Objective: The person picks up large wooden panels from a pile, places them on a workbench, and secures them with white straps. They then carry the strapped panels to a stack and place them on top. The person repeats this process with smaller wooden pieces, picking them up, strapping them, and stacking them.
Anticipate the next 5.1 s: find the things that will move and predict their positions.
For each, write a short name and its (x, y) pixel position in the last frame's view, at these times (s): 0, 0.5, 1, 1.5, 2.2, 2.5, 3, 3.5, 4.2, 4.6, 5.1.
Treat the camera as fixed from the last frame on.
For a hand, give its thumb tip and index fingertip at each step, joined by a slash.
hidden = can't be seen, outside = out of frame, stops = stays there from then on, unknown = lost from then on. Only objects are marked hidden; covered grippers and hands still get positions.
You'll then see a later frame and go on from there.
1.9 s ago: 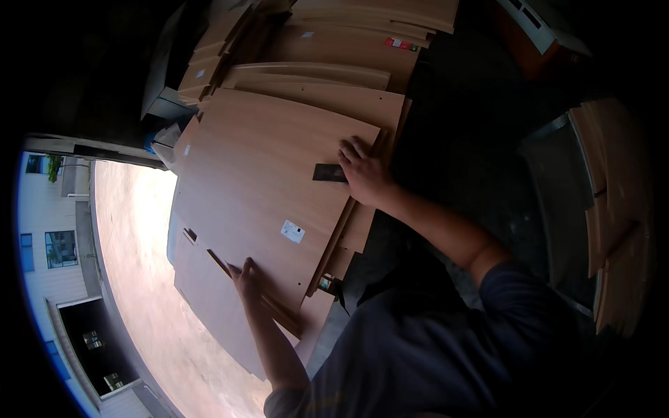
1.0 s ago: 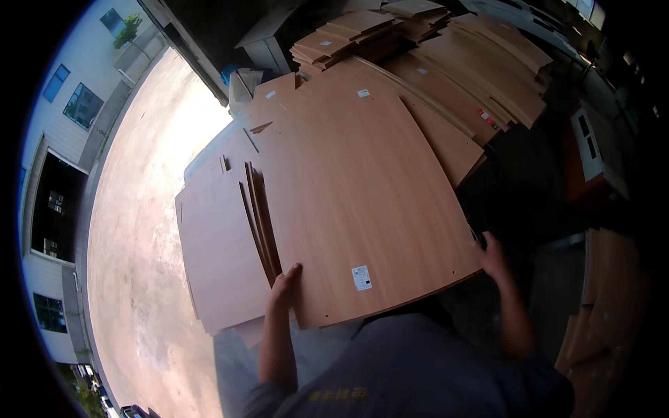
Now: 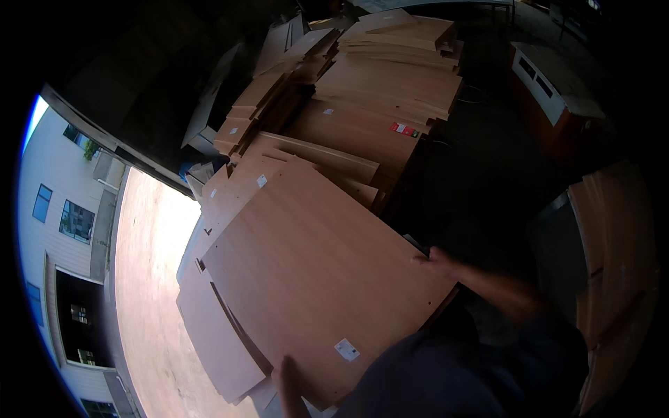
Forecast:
wooden panel with white label: (319, 272) (439, 123) (516, 45) (532, 44) (527, 54) (527, 52) (530, 58) (535, 61) stops
grooved wooden panel: hidden hidden hidden (536, 97) (487, 43) (485, 55) (496, 69) (514, 58) (503, 42) (498, 27) (496, 32)
flat dark metal tool: (417, 246) (494, 166) (551, 124) (554, 103) (537, 85) (531, 87) (529, 95) (517, 81) (507, 72) (500, 58) (494, 61)
left hand: (286, 359)/(289, 360) (365, 188)/(361, 193) (441, 57)/(436, 59) (488, 36)/(486, 39) (504, 44)/(499, 47) (505, 48)/(503, 45) (511, 53)/(509, 55) (501, 55)/(495, 57) (488, 24)/(487, 26) (478, 11)/(478, 14) (478, 10)/(477, 13)
right hand: (411, 262)/(413, 262) (490, 177)/(485, 178) (541, 119)/(542, 125) (548, 96)/(545, 103) (532, 79)/(532, 87) (528, 83)/(528, 90) (525, 90)/(525, 96) (519, 80)/(517, 84) (509, 70)/(506, 74) (498, 55)/(494, 59) (490, 57)/(487, 61)

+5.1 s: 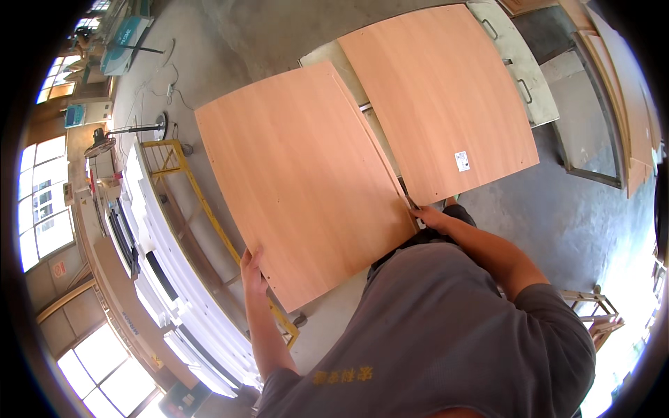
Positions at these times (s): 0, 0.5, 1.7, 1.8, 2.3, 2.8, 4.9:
grooved wooden panel: (308, 183) (357, 150) (434, 98) (438, 94) (438, 94) (421, 95) (399, 92)
flat dark metal tool: (410, 201) (470, 185) (528, 154) (531, 149) (532, 158) (531, 154) (617, 229)
left hand: (260, 245)/(261, 239) (293, 213)/(299, 212) (417, 190)/(407, 197) (423, 185)/(414, 191) (425, 192)/(421, 194) (399, 182)/(389, 188) (627, 159)/(628, 138)
right hand: (409, 212)/(409, 215) (463, 194)/(467, 192) (523, 160)/(524, 159) (528, 156)/(529, 154) (527, 151)/(526, 156) (526, 150)/(527, 153) (616, 225)/(614, 228)

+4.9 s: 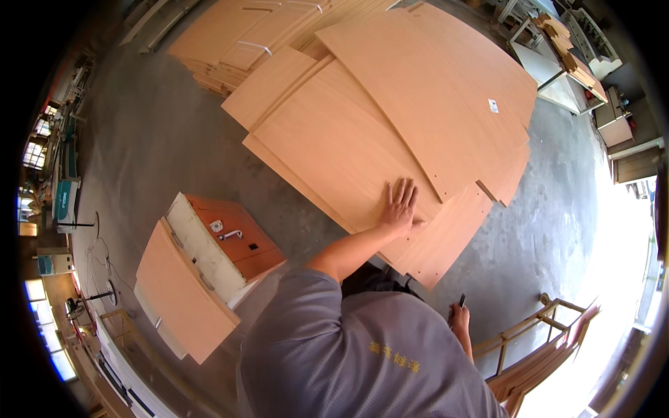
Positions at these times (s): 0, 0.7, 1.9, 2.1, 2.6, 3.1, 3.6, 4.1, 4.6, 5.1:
plain wooden panel: (345, 152) (333, 155) (253, 284) (218, 294) (190, 306) (194, 293) (193, 293) (201, 286) (197, 294) (204, 297)
flat dark metal tool: (460, 305) (474, 318) (359, 295) (301, 276) (234, 303) (257, 312) (252, 307) (254, 307) (256, 308) (266, 317)
left hand: (424, 221)/(415, 186) (315, 214)/(304, 222) (228, 339)/(232, 338) (219, 356)/(227, 355) (192, 358)/(202, 360) (210, 352)/(211, 355) (202, 351)/(207, 349) (202, 347)/(209, 347) (201, 355)/(211, 357) (211, 362)/(221, 365)
right hand: (455, 302)/(452, 307) (469, 306)/(466, 313) (356, 290)/(357, 292) (302, 278)/(308, 275) (235, 301)/(245, 297) (259, 310)/(264, 300) (255, 308)/(262, 304) (272, 317)/(279, 313) (252, 306)/(259, 302) (263, 318)/(274, 313)

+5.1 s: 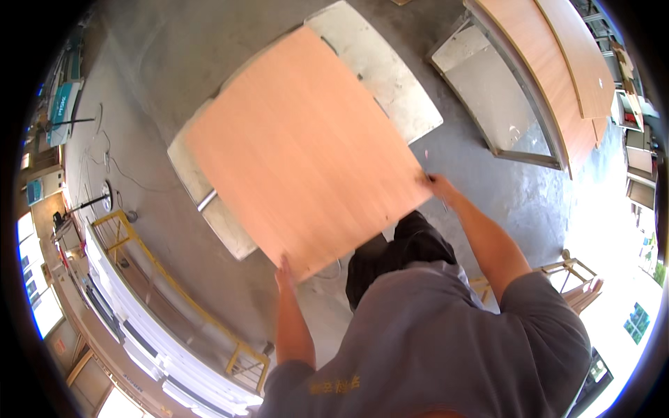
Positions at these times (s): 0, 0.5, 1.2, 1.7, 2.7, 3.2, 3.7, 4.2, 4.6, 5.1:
plain wooden panel: (305, 152) (318, 181) (324, 180) (322, 177) (329, 175) stops
flat dark metal tool: (429, 178) (440, 214) (370, 51) (373, 59) stops
white plastic strap: (207, 200) (207, 200) (207, 200) (207, 200) (207, 200) (215, 143) (309, 114) (320, 56) (314, 91) (308, 83)
left hand: (283, 256)/(289, 261) (295, 284)/(303, 287) (301, 284)/(304, 286) (290, 268)/(300, 270) (214, 229)/(213, 238) (258, 141)/(247, 133) (250, 144)/(238, 136) (247, 144)/(236, 139) (246, 143)/(234, 138) (256, 143)/(240, 139)
right hand: (417, 181)/(421, 179) (433, 224)/(434, 219) (370, 65)/(379, 48) (366, 107)/(373, 91) (320, 140)/(307, 119) (320, 144)/(308, 123) (400, 86)/(400, 86) (419, 47)/(415, 51) (375, 64)/(381, 73) (369, 92)/(375, 79)

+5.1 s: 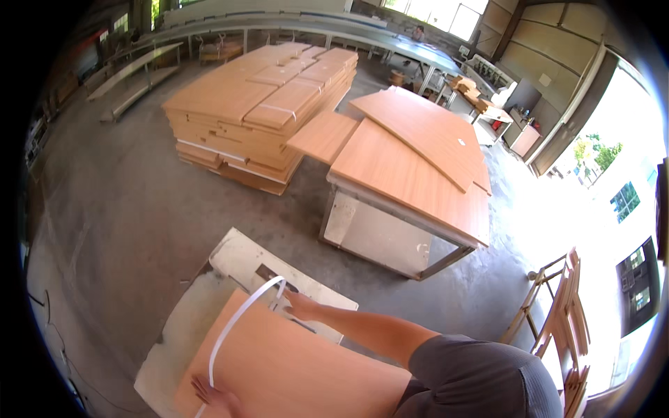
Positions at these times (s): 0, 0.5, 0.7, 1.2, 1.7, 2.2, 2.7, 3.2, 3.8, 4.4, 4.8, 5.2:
plain wooden panel: (293, 371) (291, 366) (297, 360) (278, 368) (278, 375) (279, 372) (274, 370) (281, 375) (280, 377) (233, 356) (207, 329) (208, 325)
white plastic strap: (238, 313) (242, 341) (243, 351) (228, 355) (224, 349) (224, 349) (224, 349) (225, 347) (225, 348) (176, 315) (150, 286) (151, 280)
left hand: (216, 377)/(199, 374) (227, 372)/(206, 368) (228, 370)/(209, 364) outside outside outside outside outside outside outside outside (217, 417)/outside
right hand: (292, 307)/(292, 293) (374, 365)/(382, 364) (379, 361)/(386, 362) (372, 353)/(382, 353) (365, 350)/(377, 348) (367, 355)/(377, 353) (373, 354)/(379, 350) (381, 354)/(384, 358) (381, 353)/(384, 357) (331, 350)/(343, 350) (286, 357)/(277, 335) (283, 378)/(266, 356)

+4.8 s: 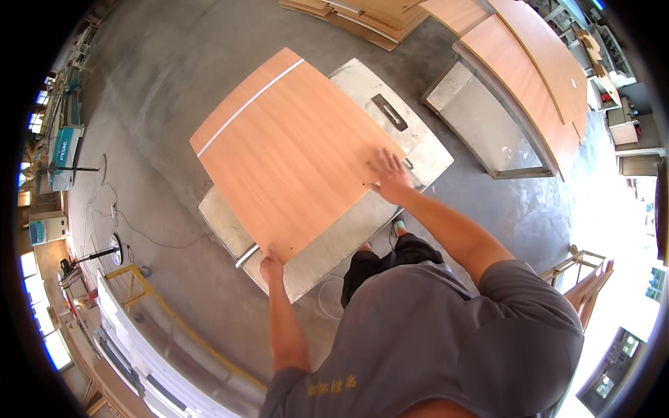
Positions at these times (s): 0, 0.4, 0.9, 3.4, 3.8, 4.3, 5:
plain wooden panel: (293, 152) (294, 148) (295, 149) (282, 141) (282, 141) (294, 135) (295, 126)
white plastic strap: (247, 256) (247, 256) (249, 254) (346, 166) (336, 173) (316, 183) (316, 183)
left hand: (273, 246)/(272, 258) (276, 240)/(283, 251) (242, 259)/(246, 270) (322, 198)/(302, 187) (326, 202)/(306, 185) (332, 283)/(313, 278) (347, 370)/(346, 366)
right hand: (373, 186)/(372, 162) (362, 206)/(354, 180) (367, 207)/(355, 179) (381, 141)/(377, 141) (370, 166)/(359, 149) (349, 186)/(330, 162) (344, 171)/(343, 148)

